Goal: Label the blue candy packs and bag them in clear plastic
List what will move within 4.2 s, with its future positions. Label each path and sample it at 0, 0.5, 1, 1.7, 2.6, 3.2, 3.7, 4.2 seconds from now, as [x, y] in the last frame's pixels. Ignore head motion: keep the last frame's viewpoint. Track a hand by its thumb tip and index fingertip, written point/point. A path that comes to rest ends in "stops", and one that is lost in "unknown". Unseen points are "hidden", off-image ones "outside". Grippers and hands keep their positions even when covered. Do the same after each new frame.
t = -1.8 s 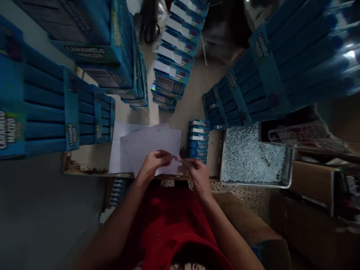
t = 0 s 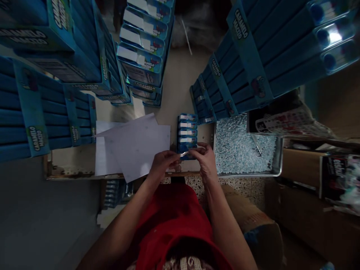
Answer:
white backing sheet with holographic labels: [133, 146] [133, 146] [133, 146] [133, 146] [141, 147] [144, 160] [146, 159] [142, 152]
left hand: [182, 154]/[178, 156] [176, 145]/[173, 148] [180, 148]/[180, 152] [178, 147]/[177, 150] [125, 126]/[123, 122] [130, 149]/[125, 141] [125, 145]/[127, 149] [122, 142]/[121, 138]
right hand: [191, 148]/[197, 144] [192, 147]/[199, 146] [191, 149]/[200, 148] [189, 146]/[195, 145] [200, 146]/[204, 141] [145, 138]/[143, 137] [137, 150]/[129, 141] [144, 158]/[145, 158]

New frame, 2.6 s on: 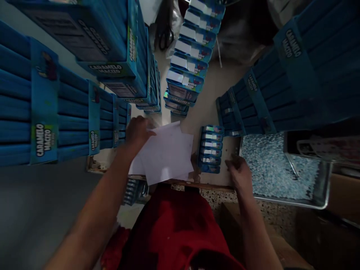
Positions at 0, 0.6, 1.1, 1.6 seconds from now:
white backing sheet with holographic labels: [166, 154] [164, 166] [167, 166] [165, 159]
left hand: [154, 133]/[153, 129] [154, 153]/[151, 146] [152, 150]/[152, 154] [150, 147]/[149, 143]
right hand: [226, 160]/[229, 155] [169, 145]/[167, 143] [161, 156]/[155, 147] [168, 165]/[169, 165]

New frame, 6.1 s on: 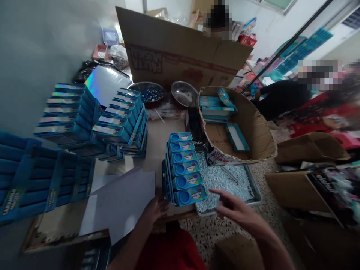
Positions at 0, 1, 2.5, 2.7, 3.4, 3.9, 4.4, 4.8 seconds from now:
white backing sheet with holographic labels: [124, 204] [124, 204] [128, 202] [126, 208] [125, 215] [119, 228] [116, 234] [122, 221]
left hand: [164, 186]/[165, 191] [168, 134]/[166, 141] [115, 196]/[120, 198] [123, 203]/[122, 200] [117, 196]/[121, 196] [114, 199]/[118, 200] [113, 202]/[118, 202] [117, 197]/[123, 197]
right hand: [213, 207]/[208, 191] [178, 133]/[186, 126] [133, 202]/[134, 203] [122, 195]/[125, 194] [124, 195]/[121, 190] [130, 203]/[120, 197] [128, 208]/[121, 203] [127, 204]/[129, 202]

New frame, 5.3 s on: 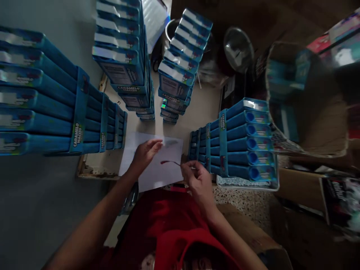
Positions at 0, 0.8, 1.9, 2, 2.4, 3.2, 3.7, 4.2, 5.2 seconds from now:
white backing sheet with holographic labels: [159, 168] [159, 168] [159, 168] [159, 168] [159, 168] [159, 168] [159, 168] [156, 169] [152, 175]
holographic label strip: [170, 162] [220, 181] [253, 116] [259, 116] stops
holographic label strip: hidden hidden hidden hidden [299, 133] [258, 129] stops
left hand: [160, 143]/[163, 140] [204, 171]/[198, 175] [247, 117]/[228, 126] [241, 119]/[224, 126] [294, 137]/[275, 137] [257, 125]/[238, 132] [206, 136]/[200, 138] [158, 157]/[158, 144] [156, 152]/[153, 155]
right hand: [182, 165]/[183, 169] [238, 188]/[238, 199] [263, 115]/[278, 122] [276, 109]/[289, 118] [305, 91]/[304, 109] [269, 126]/[285, 118] [281, 131]/[275, 128] unknown

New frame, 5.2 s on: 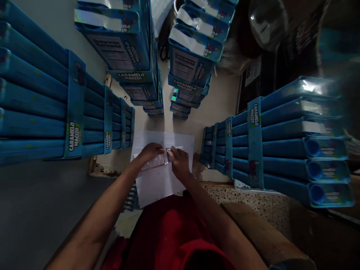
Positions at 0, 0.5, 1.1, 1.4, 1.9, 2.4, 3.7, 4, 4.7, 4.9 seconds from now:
white backing sheet with holographic labels: [160, 176] [161, 170] [165, 169] [165, 169] [165, 169] [165, 169] [165, 169] [167, 166] [162, 175] [161, 170]
holographic label strip: hidden [174, 162] [212, 189] [331, 202] [320, 147] stops
holographic label strip: hidden hidden hidden hidden hidden outside [321, 172] stops
left hand: [164, 151]/[161, 154] [162, 147]/[161, 146] [206, 179]/[198, 176] [298, 188]/[269, 170] [316, 144]/[282, 135] outside/[353, 180] [199, 138]/[194, 135] [169, 148]/[165, 140] [168, 147]/[166, 149] [166, 147]/[162, 150]
right hand: [173, 159]/[168, 151] [175, 164]/[176, 165] [223, 199]/[225, 203] outside/[355, 225] [338, 142]/[334, 150] unknown

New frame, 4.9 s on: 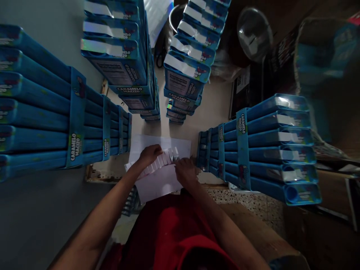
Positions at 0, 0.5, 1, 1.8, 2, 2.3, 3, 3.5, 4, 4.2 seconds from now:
tray of six blue candy packs: [282, 149] [282, 149] [282, 149] [282, 149] [282, 149] [282, 149] [244, 181] [186, 154] [220, 140] [220, 140]
holographic label strip: [285, 102] [285, 102] [285, 102] [285, 102] [285, 102] [285, 102] [246, 112] [191, 131] [220, 120] [220, 120]
holographic label strip: [287, 120] [287, 120] [287, 120] [287, 120] [287, 120] [287, 120] [244, 134] [189, 139] [217, 129] [217, 129]
holographic label strip: [289, 137] [289, 137] [289, 137] [289, 137] [289, 137] [289, 137] [240, 156] [186, 146] [215, 136] [215, 136]
holographic label strip: [291, 156] [291, 156] [291, 156] [291, 156] [291, 156] [291, 156] [237, 178] [184, 153] [212, 143] [212, 143]
holographic label strip: [292, 175] [292, 175] [292, 175] [292, 175] [292, 175] [292, 175] [237, 207] [181, 163] [210, 151] [210, 151]
holographic label strip: hidden [200, 179] [209, 196] [284, 190] [279, 186] [278, 186] [233, 235] [179, 171] [201, 166] [215, 162]
holographic label strip: hidden hidden [224, 224] outside outside outside [278, 192] [270, 192] [264, 192] [264, 192]
left hand: [162, 151]/[160, 154] [182, 161]/[184, 162] [211, 191]/[203, 190] [282, 194]/[271, 196] [280, 190]/[266, 192] [246, 163]/[231, 156] [248, 182]/[220, 144] [189, 155]/[183, 141] [214, 153]/[208, 149] [260, 183]/[243, 179]
right hand: [177, 167]/[174, 163] [199, 189]/[202, 189] [221, 214]/[222, 216] [315, 191]/[316, 200] [296, 186]/[309, 194] outside [276, 195]/[253, 204] [243, 206]/[224, 197] [303, 174]/[253, 167] [301, 169]/[252, 165]

